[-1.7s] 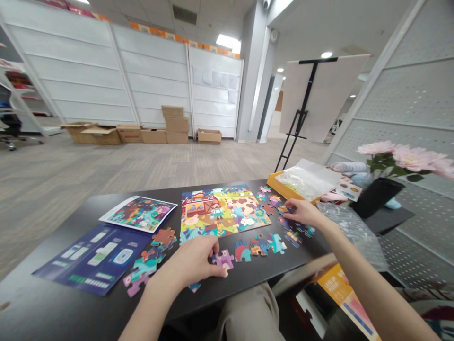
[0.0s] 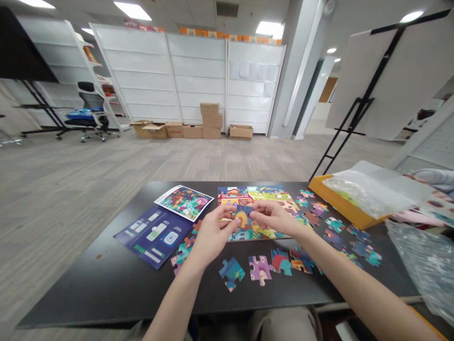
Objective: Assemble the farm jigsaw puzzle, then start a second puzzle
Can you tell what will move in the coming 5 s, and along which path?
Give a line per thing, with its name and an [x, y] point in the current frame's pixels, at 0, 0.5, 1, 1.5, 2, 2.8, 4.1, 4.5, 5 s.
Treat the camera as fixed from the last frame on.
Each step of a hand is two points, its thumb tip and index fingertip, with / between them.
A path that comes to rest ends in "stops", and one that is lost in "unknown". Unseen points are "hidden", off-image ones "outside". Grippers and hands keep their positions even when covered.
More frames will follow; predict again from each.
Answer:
blue puzzle piece with orange arch: [243, 219] [246, 218] [251, 217] [251, 216] [256, 184] [252, 189] [260, 189] stops
left hand: [243, 219]/[238, 210] [236, 216]/[241, 211] [241, 216]/[245, 212] [237, 218]/[243, 215] [231, 222]/[234, 218] [229, 224]/[232, 220] [245, 194]/[249, 190] [247, 193]/[250, 192] [250, 192]/[252, 191]
right hand: [248, 215]/[251, 218] [251, 211]/[257, 216] [255, 208]/[252, 205] [253, 211]/[252, 209] [257, 180]/[257, 179] [253, 186]/[252, 186] [262, 194]/[257, 186] stops

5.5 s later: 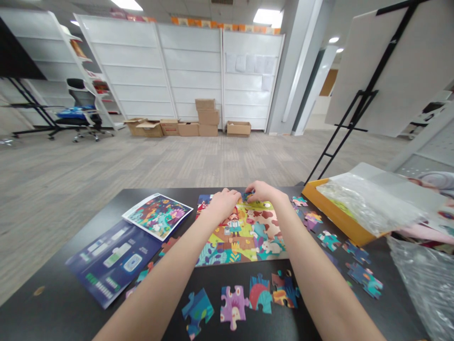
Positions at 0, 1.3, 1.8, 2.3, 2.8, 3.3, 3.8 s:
left hand: [234, 201]/[240, 201] [229, 201]/[233, 196] [231, 201]/[234, 198] [230, 201]/[233, 198] [229, 201]/[234, 194] [209, 203]/[213, 185] [204, 238]/[209, 232]
right hand: [249, 201]/[245, 196] [248, 202]/[245, 194] [249, 202]/[245, 194] [249, 202]/[245, 194] [249, 202]/[245, 194] [248, 188]/[246, 187] [245, 184]/[244, 182]

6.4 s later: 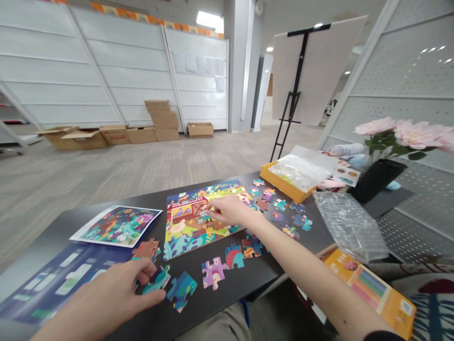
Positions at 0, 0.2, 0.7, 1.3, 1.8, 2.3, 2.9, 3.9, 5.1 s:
red and navy puzzle piece: hidden hidden hidden [137, 266] [130, 277] [75, 293] [135, 272] hidden [134, 260]
turquoise puzzle piece: [157, 281] [158, 282] [155, 294] stops
left hand: [162, 286]/[153, 279] [162, 287]/[155, 284] [143, 271]/[138, 278] [151, 262]/[145, 253] [136, 291]/[136, 267] [90, 303]/[95, 268] [137, 292]/[154, 249] [169, 253]/[176, 229] [155, 261]/[152, 245]
right hand: [207, 213]/[208, 211] [207, 213]/[207, 212] [209, 208]/[211, 210] [213, 207]/[213, 209] [213, 207]/[213, 209] [214, 206]/[215, 207] [213, 207]/[215, 209] [202, 222]/[206, 224] [214, 214]/[214, 211]

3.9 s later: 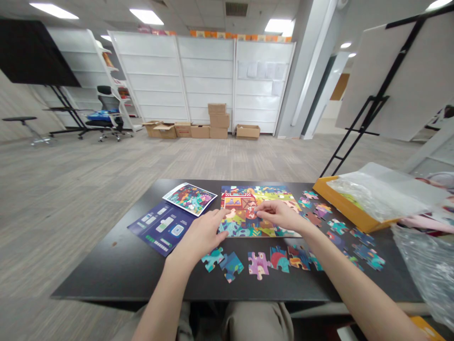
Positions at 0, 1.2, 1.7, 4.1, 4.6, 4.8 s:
red and navy puzzle piece: hidden [205, 225] [192, 240] stops
left hand: [225, 231]/[231, 213] [217, 233]/[214, 220] [197, 251]/[199, 237] [208, 228]/[204, 222] stops
right hand: [255, 215]/[256, 218] [273, 211]/[269, 208] [379, 255]/[372, 250] [375, 268]/[375, 266] [359, 239]/[364, 239] [361, 240]/[364, 231]

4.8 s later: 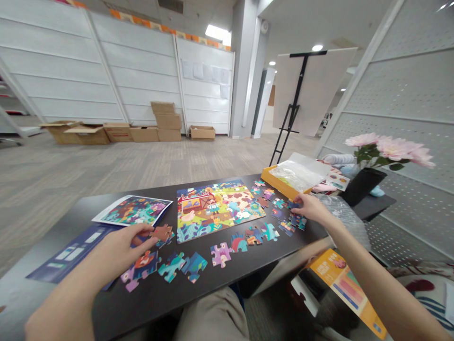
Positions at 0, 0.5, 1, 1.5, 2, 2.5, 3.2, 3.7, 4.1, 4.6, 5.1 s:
dark blue puzzle piece with orange patch: [292, 204] [283, 194] [198, 201] [193, 203] [199, 209] [197, 207] [214, 175] [211, 191] [211, 194] stops
left hand: [159, 237]/[155, 232] [156, 226]/[155, 226] [201, 210]/[201, 200] [192, 203]/[187, 206] [198, 210]/[195, 207] [194, 211]/[193, 215] [192, 210]/[194, 211] [195, 213]/[198, 215] [195, 215]/[197, 215] [195, 218]/[197, 219] [195, 219]/[197, 220]
right hand: [293, 209]/[295, 203] [286, 192]/[289, 194] [205, 207]/[206, 202] [198, 205]/[203, 207] [199, 196]/[202, 202] [200, 208]/[203, 207] [216, 171]/[215, 173] [217, 192]/[215, 191] stops

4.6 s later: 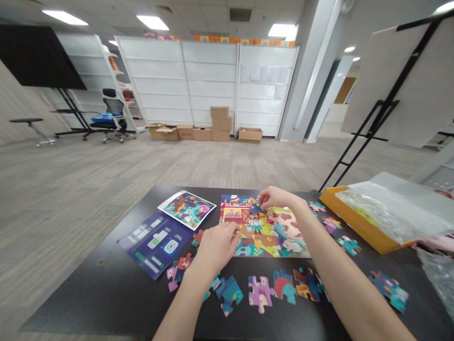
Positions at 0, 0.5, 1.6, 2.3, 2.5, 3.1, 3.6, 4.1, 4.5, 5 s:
dark blue puzzle piece with orange patch: [255, 208] [255, 210] [255, 209] [255, 209] [255, 209] [252, 211] [248, 212] [247, 213] [247, 212] [261, 212]
left hand: [236, 233]/[238, 234] [236, 234]/[238, 236] [238, 235]/[237, 236] [238, 235]/[238, 236] [238, 235]/[237, 236] [237, 234]/[237, 233] [233, 235]/[233, 235] [230, 243]/[229, 244] [234, 244]/[233, 245] [232, 244]/[233, 242]
right hand: [263, 209]/[260, 205] [261, 210]/[259, 207] [260, 208]/[258, 207] [262, 209]/[259, 206] [262, 209]/[259, 206] [257, 212]/[256, 210] [253, 213]/[251, 211] [252, 215]/[251, 212] [253, 214]/[252, 211] [265, 210]/[265, 208]

